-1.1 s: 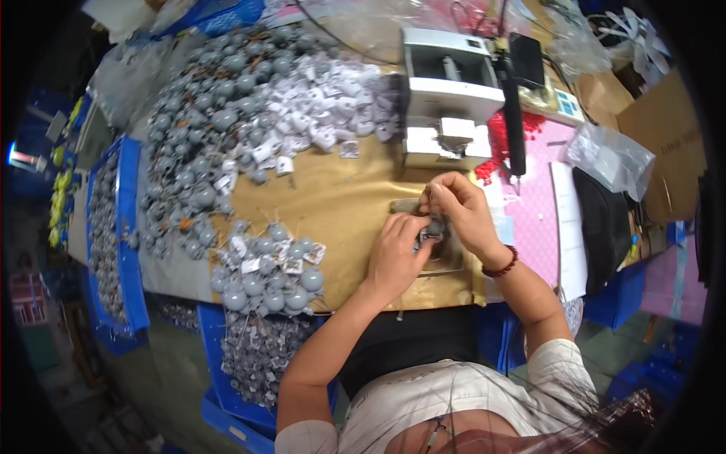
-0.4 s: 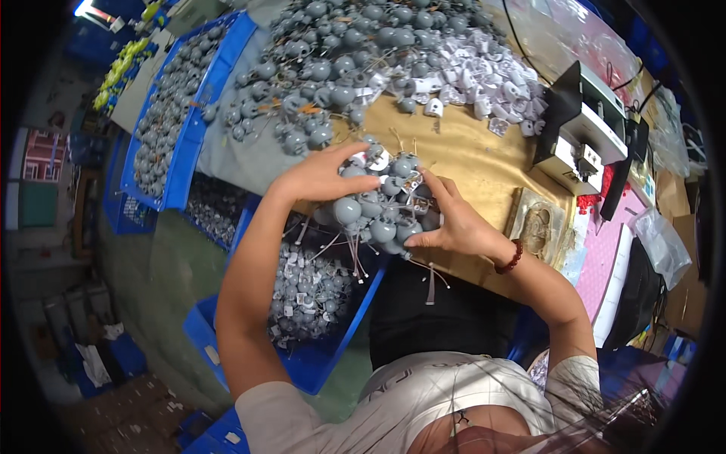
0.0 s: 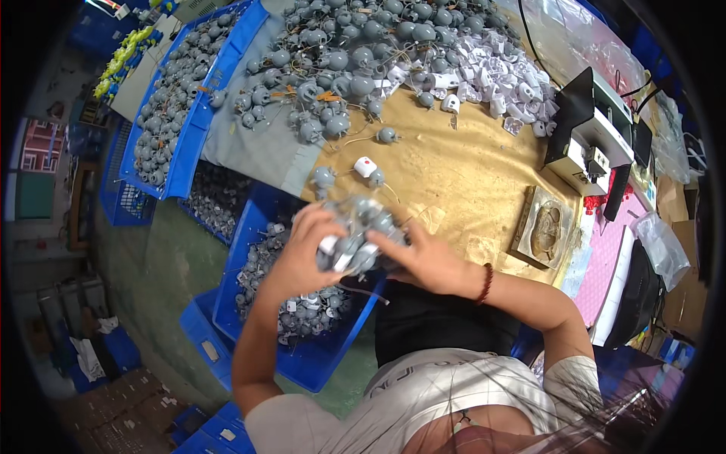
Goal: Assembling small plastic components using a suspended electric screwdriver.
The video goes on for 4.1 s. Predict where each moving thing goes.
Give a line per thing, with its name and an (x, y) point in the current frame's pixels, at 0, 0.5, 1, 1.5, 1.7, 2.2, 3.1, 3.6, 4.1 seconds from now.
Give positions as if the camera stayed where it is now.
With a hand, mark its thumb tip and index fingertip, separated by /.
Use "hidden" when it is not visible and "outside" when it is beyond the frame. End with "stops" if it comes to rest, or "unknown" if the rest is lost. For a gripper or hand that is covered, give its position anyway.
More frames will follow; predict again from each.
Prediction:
gray toy with white red-dotted shell: (358, 173) (358, 173) (330, 231) hidden hidden hidden hidden hidden hidden
left hand: (339, 268)/(339, 232) (306, 241)/(303, 232) (310, 223)/(297, 206) (321, 239)/(313, 228) (367, 190)/(369, 179) (439, 113)/(450, 101) (534, 233)/(540, 225) (527, 225)/(537, 197) (333, 148)/(335, 134)
right hand: (396, 271)/(368, 238) (391, 296)/(374, 284) (492, 281)/(486, 264) (605, 238)/(607, 226) (612, 229)/(617, 215) (606, 225)/(609, 214) (587, 221)/(590, 216) (545, 238)/(550, 229) (545, 237)/(553, 221)

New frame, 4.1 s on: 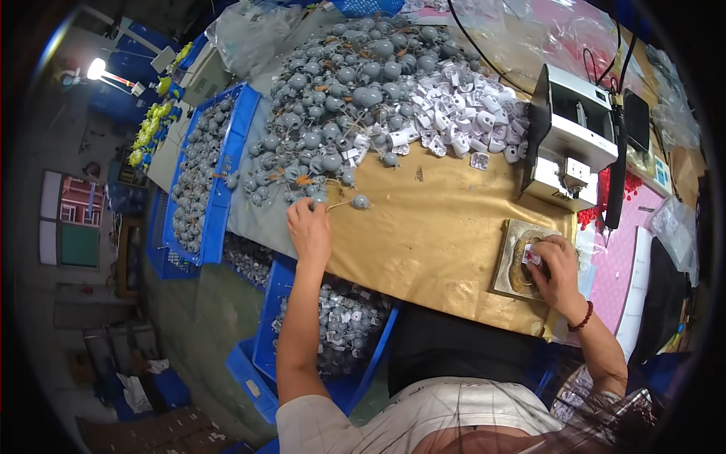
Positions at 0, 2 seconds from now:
gray round toy parts joined by cord: (358, 202) (564, 260)
left hand: (325, 216)/(323, 205) (509, 280)/(526, 258)
right hand: (535, 267)/(538, 249) (569, 268)/(563, 248)

